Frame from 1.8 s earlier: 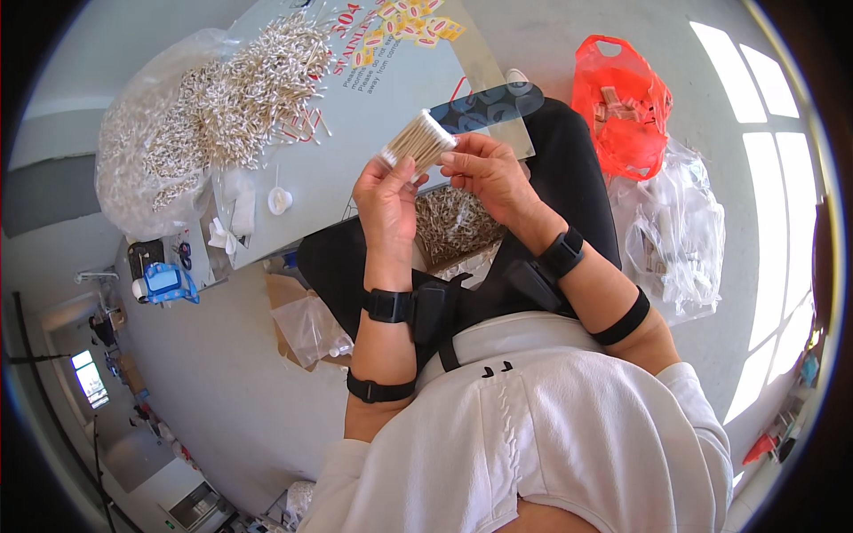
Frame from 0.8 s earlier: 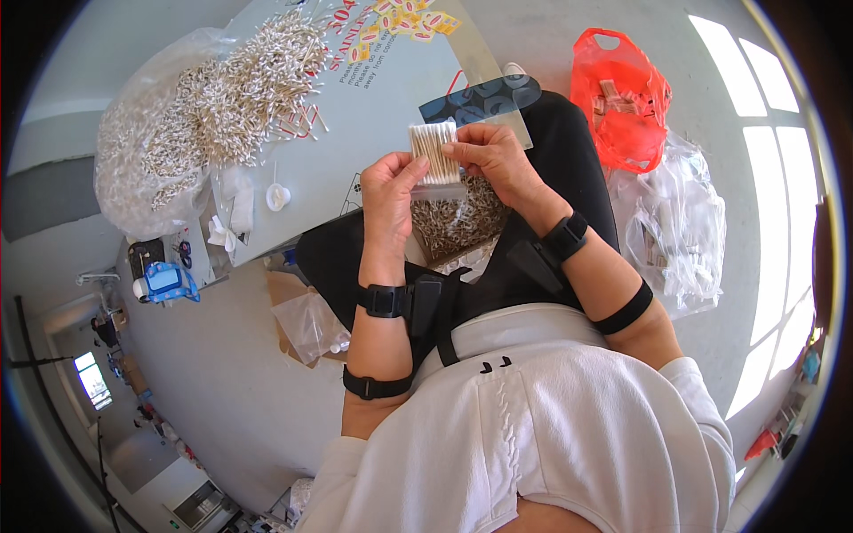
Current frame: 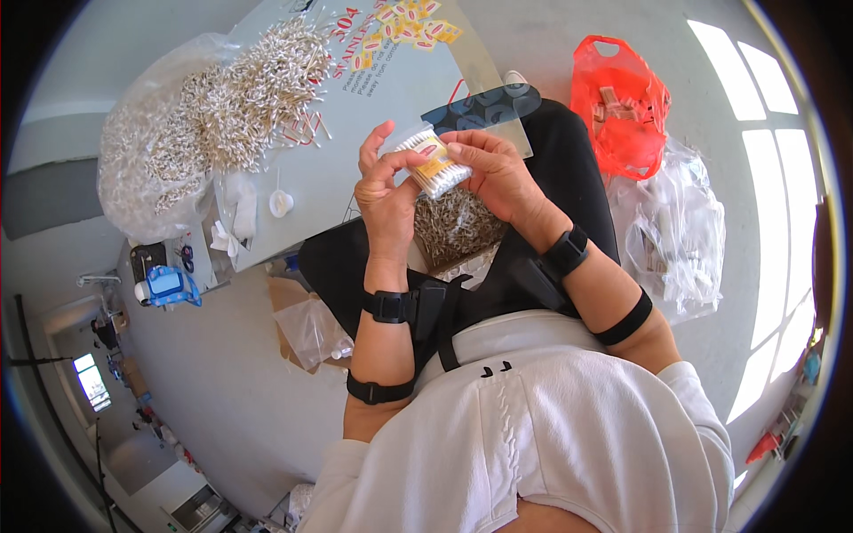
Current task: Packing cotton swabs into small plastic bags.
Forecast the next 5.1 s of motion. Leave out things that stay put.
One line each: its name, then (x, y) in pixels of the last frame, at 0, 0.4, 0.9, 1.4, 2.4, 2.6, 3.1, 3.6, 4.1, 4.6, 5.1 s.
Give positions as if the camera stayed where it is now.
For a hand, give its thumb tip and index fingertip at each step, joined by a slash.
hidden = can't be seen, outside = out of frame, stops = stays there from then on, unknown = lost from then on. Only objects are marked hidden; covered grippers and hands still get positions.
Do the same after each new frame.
left hand: (429, 173)/(424, 157) (433, 170)/(415, 141) (441, 170)/(423, 156) (438, 159)/(426, 145) (440, 160)/(442, 146) (438, 161)/(441, 146) (437, 166)/(432, 154) (436, 172)/(417, 147) (418, 178)/(410, 159) (425, 178)/(430, 161) (430, 166)/(415, 143)
right hand: (454, 148)/(444, 138) (445, 166)/(441, 142) (444, 175)/(438, 147) (446, 166)/(444, 146) (451, 157)/(449, 151) (454, 155)/(450, 149) (461, 151)/(453, 145) (460, 152)/(453, 153) (468, 161)/(453, 134) (450, 152)/(440, 158) (444, 176)/(438, 164)

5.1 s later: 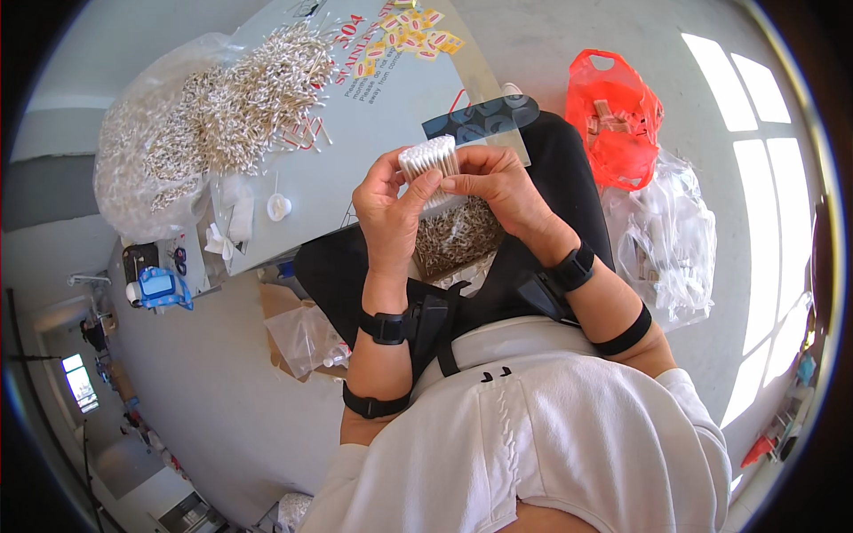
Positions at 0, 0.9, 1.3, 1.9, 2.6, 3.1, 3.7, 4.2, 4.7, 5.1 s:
small clear bag of cotton swabs: (429, 165) (438, 171) (443, 176) (450, 169) (445, 172) (446, 170) (444, 158) (438, 170) stops
left hand: (433, 171)/(417, 149) (449, 182)/(433, 159) (451, 189)/(440, 160) (428, 171)/(435, 154) (433, 177)/(435, 155) (433, 185)/(439, 149) (416, 173)/(417, 175) (417, 161)/(414, 170) (435, 152)/(440, 157) (435, 154)/(438, 157)
right hand: (446, 182)/(440, 170) (447, 186)/(439, 166) (451, 184)/(442, 159) (447, 180)/(444, 158) (454, 181)/(447, 155) (452, 181)/(446, 155) (443, 173)/(450, 158) (466, 156)/(472, 151) (450, 151)/(452, 158) (445, 149)/(447, 159)

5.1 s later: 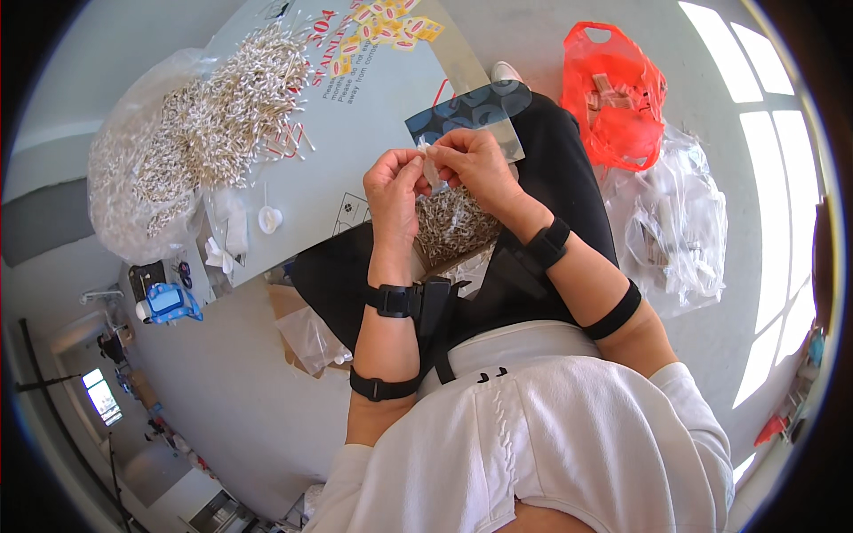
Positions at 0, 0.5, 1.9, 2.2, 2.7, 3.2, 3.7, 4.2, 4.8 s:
left hand: (419, 155)/(422, 157) (421, 154)/(424, 158) (423, 156)/(426, 160) (420, 164)/(424, 163) (429, 163)/(427, 162) (440, 162)/(434, 158) (428, 156)/(431, 157) (427, 156)/(429, 159) (269, 222)/(268, 223)
right hand: (429, 149)/(432, 159) (430, 150)/(432, 159) (434, 156)/(435, 160) (431, 155)/(433, 161) (434, 153)/(435, 161) (430, 152)/(435, 157) (432, 150)/(436, 156) (430, 151)/(434, 157) (443, 160)/(451, 165)

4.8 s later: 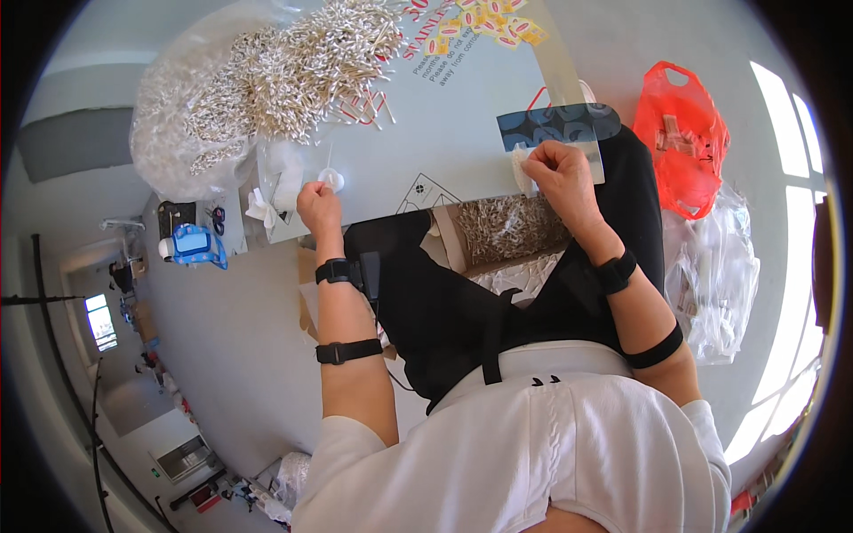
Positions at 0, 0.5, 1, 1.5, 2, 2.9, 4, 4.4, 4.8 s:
small clear bag of cotton swabs: (524, 171) (521, 170) (531, 169) (535, 167) (526, 170) (515, 161) (489, 171) (493, 175) (493, 179)
left hand: (326, 184)/(324, 185) (324, 182)/(322, 186) (533, 191)/(530, 187) (527, 187)/(525, 182) (516, 170)/(508, 178) (482, 157)/(477, 168) (463, 172)/(454, 146) stops
right hand: (530, 166)/(536, 172) (527, 166)/(533, 176) (534, 166)/(533, 177) (539, 168)/(535, 177) (529, 167)/(529, 177) (551, 145)/(549, 157) (513, 199)/(508, 144) (522, 192)/(508, 150) (526, 177)/(508, 160)

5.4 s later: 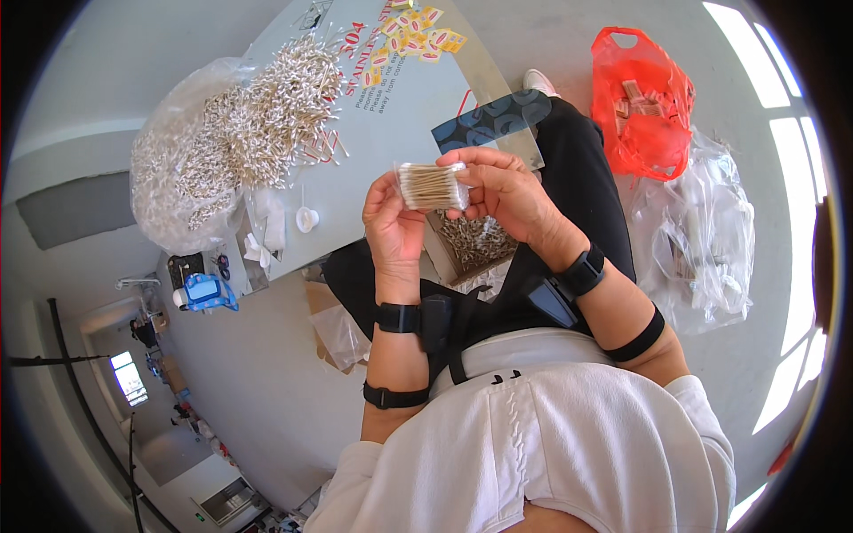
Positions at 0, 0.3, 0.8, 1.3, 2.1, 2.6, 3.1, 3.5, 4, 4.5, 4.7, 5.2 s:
small clear bag of cotton swabs: (432, 187) (432, 186) (433, 185) (435, 184) (438, 177) (442, 175) (443, 174) (449, 168) (462, 165) (462, 163) (464, 162) (472, 159)
wooden cotton swab: hidden hidden hidden hidden hidden (419, 179) (420, 176) (412, 173) (378, 186) (368, 194) (372, 196) hidden
left hand: (401, 191)/(394, 173) (393, 192)/(391, 180) (397, 189)/(397, 184) (399, 187)/(399, 189) (405, 185)/(402, 181) (392, 187)/(394, 190) (390, 181)/(393, 176) (380, 182)/(384, 181) (362, 193)/(366, 190) (358, 198)/(363, 192) (360, 198)/(364, 192) (423, 211)/(422, 212)
right hand: (463, 170)/(442, 163) (465, 169)/(446, 162) (466, 167)/(450, 162) (465, 167)/(450, 162) (471, 162)/(457, 157) (476, 159)/(462, 154) (476, 157)/(463, 153) (483, 152)/(468, 146) (498, 148)/(480, 141) (501, 148)/(484, 139) (502, 148)/(485, 139) (509, 144)/(493, 137)

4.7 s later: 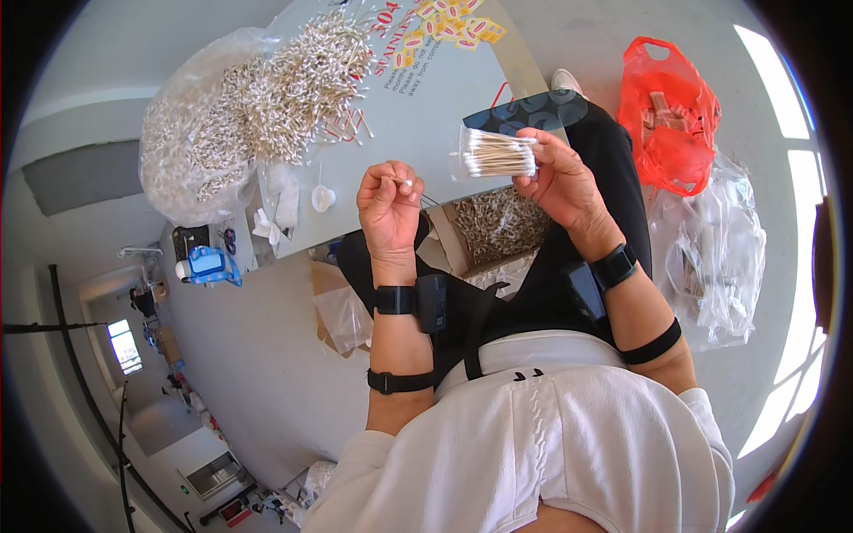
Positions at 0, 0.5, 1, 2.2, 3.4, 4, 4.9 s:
wooden cotton swab: hidden hidden hidden (433, 166) (471, 157) (476, 158) hidden
left hand: (386, 181)/(391, 176) (445, 200)/(445, 201) (372, 135)/(368, 144) (418, 180)/(421, 173) (438, 162)/(436, 159) (438, 160)/(442, 162) (471, 174)/(452, 142)

